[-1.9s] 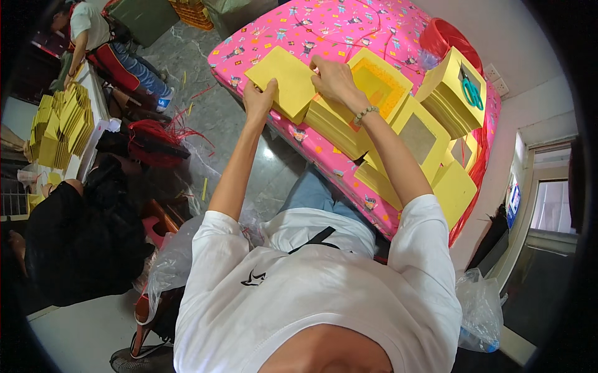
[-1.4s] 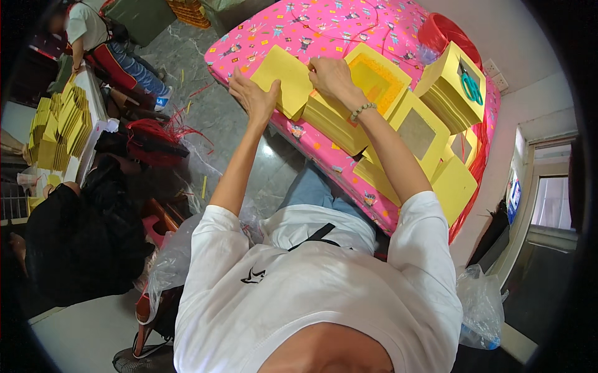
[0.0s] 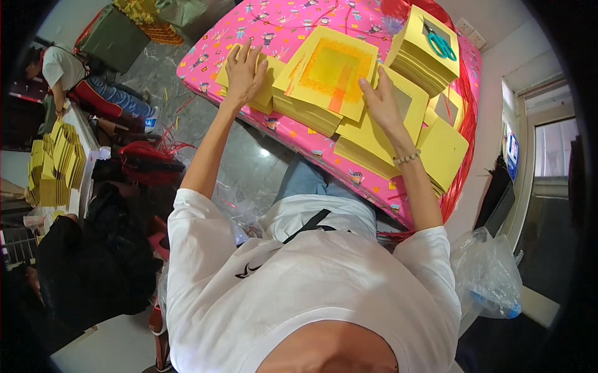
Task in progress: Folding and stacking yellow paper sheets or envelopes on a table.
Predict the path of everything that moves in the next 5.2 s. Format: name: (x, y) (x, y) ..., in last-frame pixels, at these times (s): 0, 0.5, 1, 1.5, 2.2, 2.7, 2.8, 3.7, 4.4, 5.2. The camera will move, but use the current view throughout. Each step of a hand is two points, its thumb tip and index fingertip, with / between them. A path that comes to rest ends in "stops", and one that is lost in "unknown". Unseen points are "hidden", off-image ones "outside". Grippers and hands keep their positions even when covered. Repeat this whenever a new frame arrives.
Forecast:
yellow paper sheets with gold print: (332, 72) (330, 70) (329, 68) (328, 69) (330, 68) (330, 67) (330, 67) (331, 66) (336, 54) (323, 51)
left hand: (266, 63)/(262, 46) (296, 80)/(285, 62) (300, 82)/(285, 60) (309, 105)/(286, 59) (306, 104)/(309, 79) (307, 98)/(307, 92) (307, 98)/(307, 93) (308, 95)/(305, 92) (306, 77)/(317, 65) (287, 65)/(293, 57)
right hand: (360, 81)/(378, 64) (343, 81)/(364, 72) (342, 80)/(362, 73) (342, 81)/(360, 69) (336, 117)/(344, 100) (338, 106)/(342, 107) (338, 105)/(342, 107) (339, 104)/(343, 107) (342, 87)/(352, 72) (352, 78)/(384, 54)

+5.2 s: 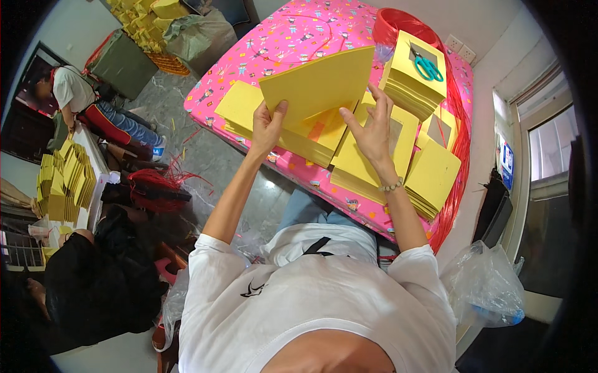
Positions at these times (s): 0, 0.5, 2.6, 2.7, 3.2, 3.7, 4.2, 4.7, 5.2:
yellow paper sheets with gold print: (318, 86) (323, 89) (341, 109) (341, 109) (343, 109) (348, 106) (341, 115) (336, 122) (324, 130)
left hand: (284, 102)/(288, 95) (284, 103)/(290, 96) (318, 89)/(328, 92) (318, 90)/(328, 92) (325, 95)/(332, 94) (333, 111)/(331, 94) (326, 113)/(321, 104) (319, 115)/(315, 105) (308, 121)/(307, 109)
right hand: (342, 111)/(371, 86) (348, 102)/(383, 78) (350, 113)/(345, 107) (349, 113)/(344, 107) (349, 117)/(348, 104) (346, 127)/(354, 98) (344, 129)/(352, 104) (356, 109)/(350, 100) (349, 110)/(343, 108)

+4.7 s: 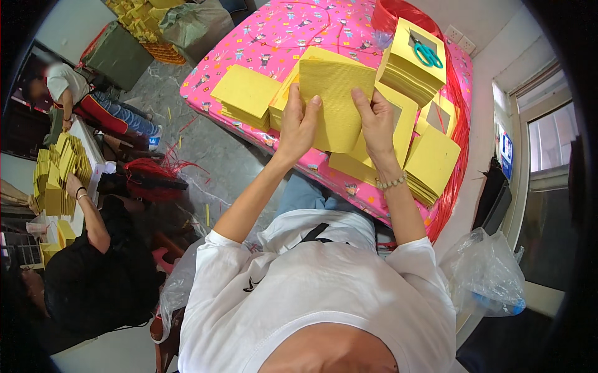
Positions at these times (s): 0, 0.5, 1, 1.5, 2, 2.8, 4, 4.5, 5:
yellow paper sheets with gold print: (335, 104) (322, 113) (306, 116) (278, 103) (233, 81) (241, 90) stops
yellow paper sheets with gold print: (292, 79) (292, 79) (292, 79) (292, 79) (292, 79) (292, 79) (292, 79) (292, 79) (319, 84)
left hand: (318, 97)/(313, 88) (306, 103)/(305, 91) (291, 105)/(290, 96) (263, 104)/(261, 95) (228, 89)/(223, 81) (240, 96)/(235, 91) (242, 101)/(219, 93) (280, 109)/(278, 96) (290, 114)/(288, 107)
right hand: (355, 91)/(350, 83) (348, 92)/(342, 91) (327, 109)/(324, 108) (306, 118)/(306, 119) (277, 92)/(280, 85) (275, 82)/(277, 75) (311, 104)/(313, 91) (324, 124)/(329, 121) (323, 121)/(330, 122)

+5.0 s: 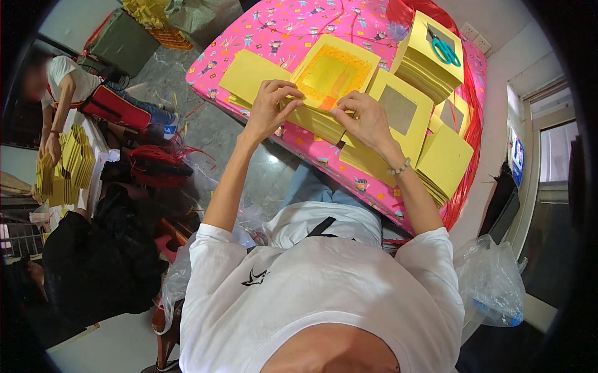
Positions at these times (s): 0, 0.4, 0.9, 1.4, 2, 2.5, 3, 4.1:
yellow paper sheets with gold print: (335, 75) (334, 74) (338, 69) (344, 74) (347, 71) (352, 72) (351, 79) (352, 94)
left hand: (301, 104)/(299, 96) (300, 103)/(298, 97) (318, 99)/(310, 80) (306, 79)/(309, 68) (324, 80)/(311, 52) (325, 59)/(329, 55) (327, 64)/(331, 61) (334, 90)/(334, 76)
right hand: (336, 113)/(342, 114) (337, 112)/(343, 112) (338, 100)/(343, 100) (350, 88)/(386, 66) (337, 102)/(348, 68) (356, 81)/(358, 66) (360, 84)/(355, 76) (360, 94)/(357, 82)

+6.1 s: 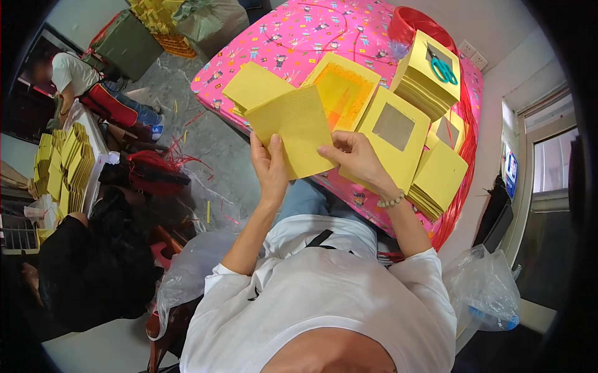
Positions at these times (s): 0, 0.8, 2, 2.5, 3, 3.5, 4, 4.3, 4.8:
yellow paper sheets with gold print: (292, 131) (252, 86) (256, 95) (258, 96) stops
left hand: (280, 134)/(278, 123) (249, 88)/(246, 87) (257, 97)/(250, 93) (255, 98)/(240, 96) (246, 100)/(217, 99) (307, 120)/(309, 111) (306, 121)/(308, 113) (308, 123)/(309, 112) (314, 100)/(323, 94)
right hand: (322, 147)/(322, 148) (279, 83)/(284, 74) (284, 90)/(283, 77) (318, 96)/(320, 84) (336, 135)/(343, 128) (338, 127)/(342, 128) (339, 127)/(343, 127) (338, 125)/(342, 125) (347, 113)/(364, 93)

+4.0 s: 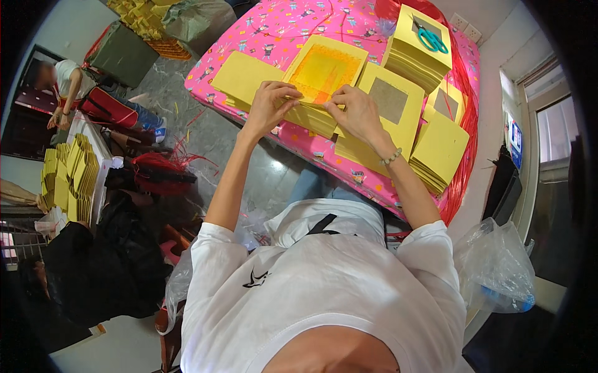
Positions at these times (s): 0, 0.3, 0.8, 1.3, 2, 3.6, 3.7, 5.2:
yellow paper sheets with gold print: (326, 72) (325, 71) (331, 66) (328, 63) (340, 64) (332, 75) (334, 75) (323, 35)
left hand: (296, 104)/(298, 95) (299, 106)/(298, 94) (301, 82)/(309, 74) (307, 78)/(315, 66) (304, 53)/(323, 55) (314, 81)/(316, 67) (314, 81)/(316, 67) (303, 53)/(305, 45)
right hand: (329, 106)/(334, 106) (329, 104)/(333, 104) (334, 89)/(350, 68) (328, 96)/(347, 53) (346, 76)/(346, 62) (339, 85)/(340, 65) (341, 84)/(341, 65) (338, 78)/(337, 85)

